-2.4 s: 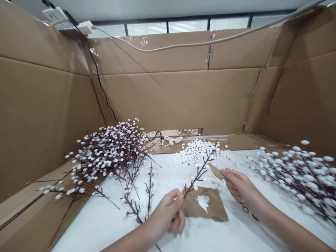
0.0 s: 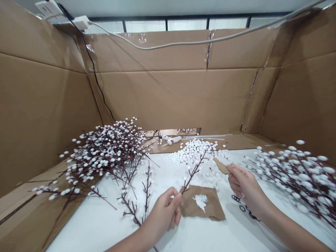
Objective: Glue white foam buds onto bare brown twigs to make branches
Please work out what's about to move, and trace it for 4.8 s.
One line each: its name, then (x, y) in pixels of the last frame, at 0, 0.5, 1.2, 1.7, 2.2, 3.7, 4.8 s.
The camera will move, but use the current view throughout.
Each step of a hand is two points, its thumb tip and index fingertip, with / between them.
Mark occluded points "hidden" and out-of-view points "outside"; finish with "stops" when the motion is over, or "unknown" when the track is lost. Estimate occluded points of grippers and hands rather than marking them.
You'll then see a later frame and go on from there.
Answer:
brown twig with white buds: (193, 174) (197, 177) (199, 182) (198, 181) (196, 177) (202, 182) (192, 172)
small cardboard glue spreader: (222, 167) (231, 158) hidden hidden (226, 160) (212, 204) hidden
left hand: (183, 190)/(180, 203) (184, 193)/(182, 207) (186, 195)/(183, 208) (185, 193)/(183, 207) (183, 192)/(182, 206) (184, 194)/(190, 208) (188, 188)/(186, 199)
right hand: (225, 164)/(235, 176) (235, 157)/(243, 170) unknown

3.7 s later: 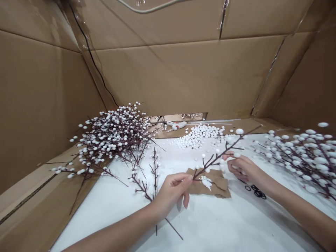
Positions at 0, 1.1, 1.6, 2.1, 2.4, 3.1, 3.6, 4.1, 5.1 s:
brown twig with white buds: (210, 165) (200, 155) (201, 160) (203, 164) (203, 164) stops
white foam bud: hidden (208, 168) (205, 174) (204, 176) (204, 177) (204, 181) stops
left hand: (191, 175)/(197, 187) (197, 169)/(194, 180) (200, 174)/(197, 184) (203, 177)/(201, 186) (204, 178)/(201, 185) (203, 179)/(197, 190) stops
right hand: (228, 162)/(223, 163) (210, 166)/(208, 168) (203, 175)/(205, 174) (203, 178)/(204, 175) (202, 180)/(202, 177) (200, 182)/(206, 181) (202, 184)/(206, 182) (203, 186)/(207, 183) (200, 185)/(209, 185)

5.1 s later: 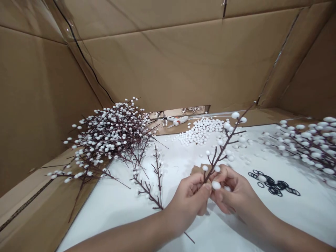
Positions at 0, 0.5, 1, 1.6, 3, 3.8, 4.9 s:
brown twig with white buds: (214, 166) (206, 165) (193, 168) (221, 188) (221, 190) (223, 195) (226, 204)
white foam bud: (216, 185) (210, 183) (200, 181) hidden hidden hidden hidden
white foam bud: (227, 189) (225, 187) (232, 179) hidden (217, 172) (217, 178) (220, 183)
left hand: (214, 182)/(210, 194) (205, 171)/(203, 175) (195, 160)/(192, 168) (223, 188)/(217, 184) (219, 183)/(216, 195) (218, 186)/(221, 193) (221, 190)/(220, 201)
right hand: (212, 188)/(221, 186) (206, 185)/(210, 182) (220, 160)/(210, 169) (229, 169)/(227, 158) (217, 179)/(218, 174) (213, 175)/(214, 177) (216, 175)/(212, 182)

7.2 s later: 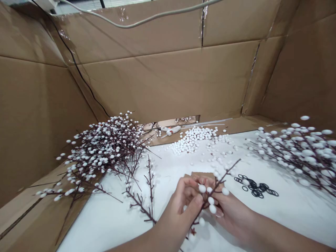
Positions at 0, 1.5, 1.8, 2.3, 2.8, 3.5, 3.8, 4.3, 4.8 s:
brown twig with white buds: (206, 202) (207, 205) (210, 208) (209, 206) (211, 208) (210, 207) (206, 202) stops
white foam bud: (202, 188) (199, 197) (201, 200) (201, 198) (201, 201) (201, 199) (197, 195) stops
white foam bud: hidden (215, 179) (219, 181) (216, 185) (222, 199) (216, 196) (205, 178) (204, 180) (204, 184)
left hand: (198, 192)/(198, 191) (211, 201)/(200, 210) (211, 205)/(200, 212) (212, 205)/(205, 211) (213, 206)/(205, 212) (211, 204)/(205, 212) (205, 199)/(200, 206) stops
right hand: (199, 189)/(202, 188) (218, 161)/(211, 176) (219, 159)/(213, 177) (207, 172)/(208, 178) (206, 172)/(202, 170) (207, 180)/(207, 168) (207, 173)/(200, 176) (210, 173)/(193, 172) (203, 183)/(203, 185)

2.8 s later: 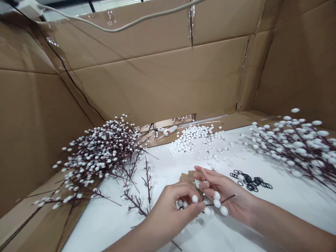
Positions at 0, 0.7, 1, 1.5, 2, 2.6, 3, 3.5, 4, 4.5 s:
brown twig with white buds: (204, 205) (203, 204) (199, 199) (199, 198) (199, 200) (197, 198) (197, 197) (199, 201) (200, 203) (199, 204)
white foam bud: (195, 199) (194, 197) (190, 193) (190, 192) (190, 193) (189, 191) (189, 191) (191, 194) stops
white foam bud: (216, 195) (210, 193) (198, 176) (197, 178) (197, 182) (197, 182) (197, 182) (199, 185) (200, 188) (200, 190)
left hand: (206, 203)/(199, 209) (204, 202)/(198, 210) (198, 197)/(193, 204) (197, 194)/(196, 202) (197, 196)/(194, 202) (196, 195)/(193, 202) (196, 196)/(194, 202) (197, 197)/(199, 207) (200, 197)/(200, 208) (199, 194)/(197, 206)
right hand: (200, 171)/(197, 168) (201, 178)/(201, 167) (199, 171)/(194, 175) (202, 171)/(188, 171) (195, 181)/(196, 183) (200, 174)/(194, 181) (196, 181)/(200, 185) (202, 177)/(201, 187) (201, 182)/(201, 189) (200, 188)/(204, 190)

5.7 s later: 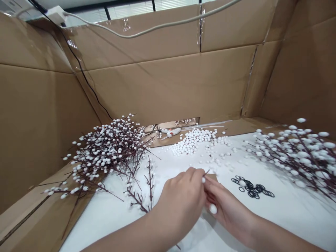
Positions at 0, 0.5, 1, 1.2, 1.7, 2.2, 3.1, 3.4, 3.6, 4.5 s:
brown twig with white buds: (200, 198) (172, 199) (177, 213) (188, 216) (190, 216) (193, 214) (194, 214) stops
white foam bud: (213, 209) (215, 181) (208, 171) (207, 172) (208, 173) (211, 175) (212, 175) (212, 176) stops
left hand: (198, 187)/(205, 180) (194, 167)/(192, 173) (206, 179)/(198, 185) (205, 176)/(199, 184) (206, 178)/(202, 187) (207, 180)/(205, 191) (210, 182)/(212, 191) (210, 179)/(210, 190) stops
right hand: (200, 178)/(201, 187) (215, 178)/(212, 156) (209, 165)/(210, 159) (209, 165)/(210, 161) (210, 165)/(210, 164) (214, 168)/(214, 170) (217, 169)/(219, 176) (217, 171)/(221, 180) (216, 171)/(220, 181) (213, 173)/(220, 184)

